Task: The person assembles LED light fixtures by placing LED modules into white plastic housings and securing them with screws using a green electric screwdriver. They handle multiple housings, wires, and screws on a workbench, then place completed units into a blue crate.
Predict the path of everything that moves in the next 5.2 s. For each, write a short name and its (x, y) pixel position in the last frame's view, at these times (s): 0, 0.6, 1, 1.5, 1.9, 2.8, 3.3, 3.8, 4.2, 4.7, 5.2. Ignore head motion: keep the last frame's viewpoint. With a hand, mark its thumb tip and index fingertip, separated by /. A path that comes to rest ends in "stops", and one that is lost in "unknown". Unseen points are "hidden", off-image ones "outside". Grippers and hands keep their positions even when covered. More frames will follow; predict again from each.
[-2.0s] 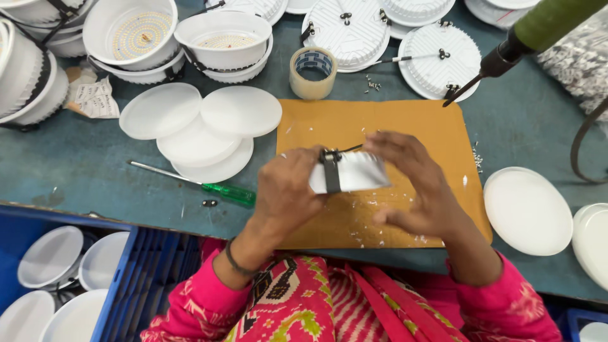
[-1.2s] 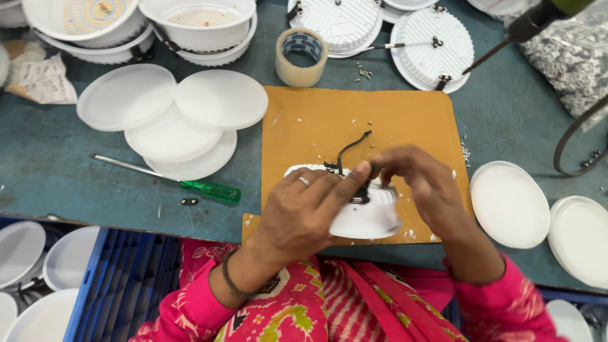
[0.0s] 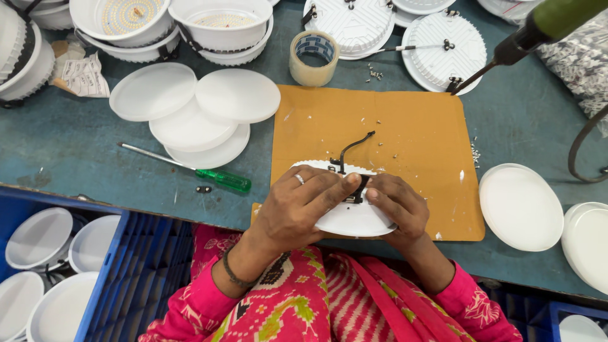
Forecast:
white round LED housing with black clips and cable: (340, 199) (344, 205) (347, 200) (350, 200) (351, 196) (366, 174) (358, 167) (357, 165) (349, 180) (349, 187) (356, 185)
left hand: (346, 209)/(359, 172) (342, 229)/(352, 191) (339, 223)/(367, 182) (342, 214)/(371, 177) (348, 209)/(381, 166) (366, 176)/(398, 127) (352, 177)/(386, 117) (353, 166)/(377, 109) (332, 184)/(362, 132) (323, 195)/(357, 146) (357, 190)/(391, 148)
right hand: (354, 209)/(366, 187) (441, 136)/(446, 132) (482, 132)/(484, 130) (469, 144)/(465, 141) (482, 137)/(483, 134) (395, 171)/(390, 163) (421, 142)/(425, 129) (413, 174)/(414, 162) (421, 168)/(420, 164) (421, 207)/(421, 203) (400, 191)/(400, 183)

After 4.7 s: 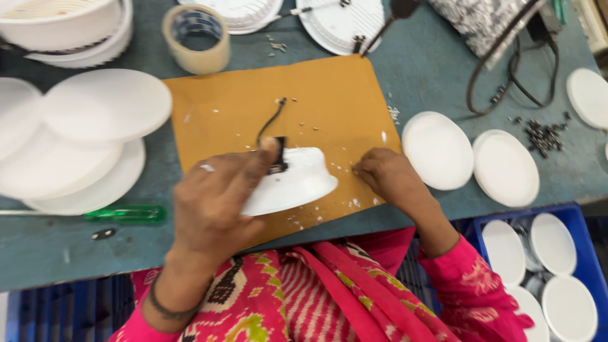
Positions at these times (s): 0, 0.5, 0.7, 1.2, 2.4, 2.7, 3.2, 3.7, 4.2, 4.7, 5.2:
white round LED housing with black clips and cable: (275, 182) (283, 178) (286, 171) (287, 157) (283, 151) (284, 150) (285, 154) (282, 159) stops
green electric screwdriver: (404, 7) (404, 7) (404, 7) (404, 7) (404, 7) (404, 7) outside (523, 23) (517, 79) (489, 89) (469, 92)
left hand: (252, 196)/(269, 137) (287, 181)/(307, 131) (284, 179)/(311, 124) (284, 156)/(303, 98) (296, 154)/(294, 88) (292, 153)/(292, 86) (291, 161)/(297, 95) (285, 167)/(297, 99) (285, 166)/(303, 100) (285, 165)/(302, 101) (278, 162)/(298, 97)
right hand: (357, 173)/(357, 169) (331, 169)/(328, 162) (318, 163)/(314, 155) (320, 139)/(311, 137) (325, 131)/(303, 133) (318, 130)/(304, 128) outside outside outside/(565, 48) (592, 87)/outside outside

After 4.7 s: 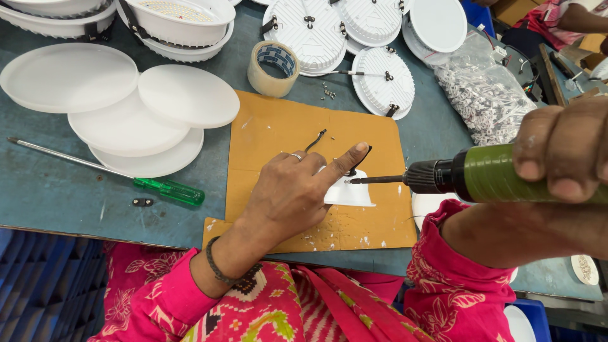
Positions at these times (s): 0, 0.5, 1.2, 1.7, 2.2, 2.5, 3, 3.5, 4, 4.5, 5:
white round LED housing with black clips and cable: (326, 188) (324, 185) (323, 175) (293, 168) (333, 156) (321, 175) (318, 179) (319, 192) (303, 174) (310, 190) (316, 190)
green electric screwdriver: (518, 174) (498, 171) (484, 139) (502, 119) hidden hidden hidden hidden (516, 14) stops
left hand: (322, 190)/(363, 144) (318, 187)/(360, 140) (323, 179)/(354, 131) (274, 177)/(269, 142) (301, 186)/(265, 134) (329, 199)/(320, 149) (317, 186)/(322, 146) (321, 201)/(347, 150) (281, 189)/(298, 128) (287, 205)/(315, 146) (303, 201)/(333, 145)
right hand: (586, 190)/(607, 177) (598, 185)/(599, 182) (569, 140)/(570, 144) (533, 132)/(540, 90) (357, 162)/(382, 145) (326, 174)/(345, 154) (330, 193)/(341, 154) (351, 152)/(333, 153) (367, 183)/(366, 177) (338, 207)/(334, 198) (387, 188)/(388, 182)

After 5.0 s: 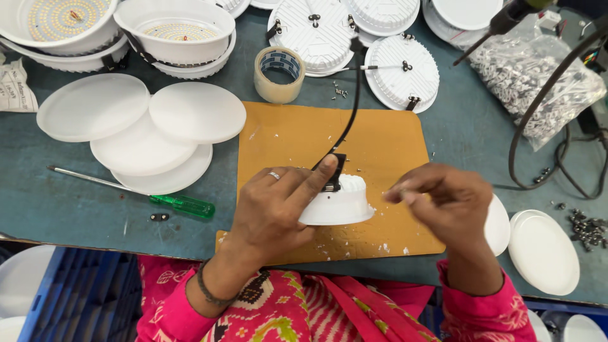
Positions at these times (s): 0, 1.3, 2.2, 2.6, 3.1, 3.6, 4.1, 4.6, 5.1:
white round LED housing with black clips and cable: (318, 199) (326, 189) (325, 187) (322, 189) (320, 190) (322, 193) (320, 194) (314, 193) (311, 194)
green electric screwdriver: (523, 8) (523, 8) (523, 8) (523, 8) (579, 21) (551, 75) (514, 145) (503, 158) (501, 164)
left hand: (309, 210)/(331, 152) (333, 202)/(350, 140) (325, 193)/(348, 135) (328, 194)/(345, 135) (324, 195)/(343, 143) (326, 200)/(347, 142) (325, 203)/(351, 142) (330, 203)/(347, 141) (323, 198)/(349, 144)
right hand: (400, 192)/(400, 186) (352, 185)/(352, 179) (354, 179)/(352, 175) (372, 174)/(374, 166) outside unknown

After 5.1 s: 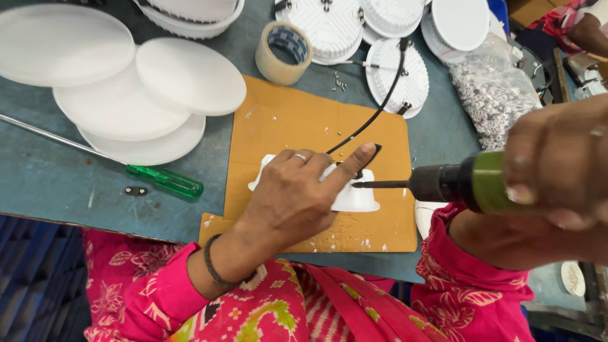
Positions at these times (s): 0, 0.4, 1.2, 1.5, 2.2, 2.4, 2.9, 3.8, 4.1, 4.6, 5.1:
white round LED housing with black clips and cable: (318, 185) (284, 229) (286, 205) (284, 199) (310, 202) (310, 201) (309, 202) (311, 201) stops
green electric screwdriver: (518, 182) (507, 196) (507, 203) (472, 179) (454, 188) (454, 186) (451, 190) (456, 186) (451, 183) (458, 187) (461, 191)
left hand: (326, 191)/(368, 141) (275, 247)/(289, 226) (233, 201)/(271, 192) (281, 246)/(295, 216) (326, 226)/(320, 205) (327, 226)/(320, 205) (326, 229)/(320, 206) (329, 229)/(323, 206) (329, 229)/(325, 207) (332, 230)/(330, 208) (335, 230)/(334, 207)
right hand: (598, 200)/(593, 217) (558, 188)/(540, 190) (569, 192)/(529, 165) (555, 198)/(502, 154) (564, 217)/(482, 159) (556, 217)/(479, 156) (566, 235)/(475, 157) (577, 225)/(488, 151) (571, 222)/(479, 145) (584, 232)/(469, 193) (593, 232)/(482, 189)

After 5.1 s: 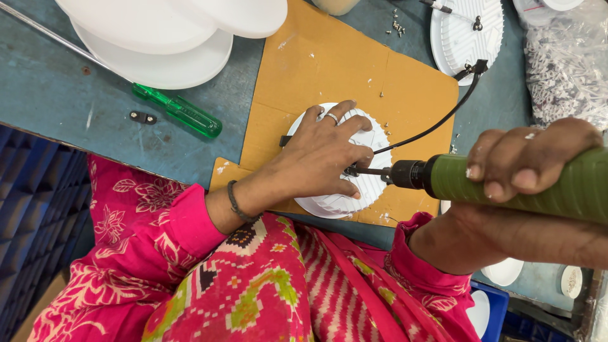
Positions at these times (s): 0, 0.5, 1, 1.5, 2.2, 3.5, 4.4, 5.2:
green electric screwdriver: (513, 181) (507, 175) outside stops
left hand: (355, 195)/(359, 170) (351, 189)/(349, 168) (332, 157)/(329, 145) (331, 154)/(326, 142) (333, 154)/(327, 144) (339, 156)/(331, 146) (342, 158)/(334, 146) (337, 153)/(329, 142)
right hand: outside/(546, 184) outside/(581, 140) (464, 168)/(500, 146) (350, 159)/(353, 157) (348, 160)/(353, 155) (352, 169)/(358, 164) (357, 175)/(362, 165) (349, 182)/(347, 169)

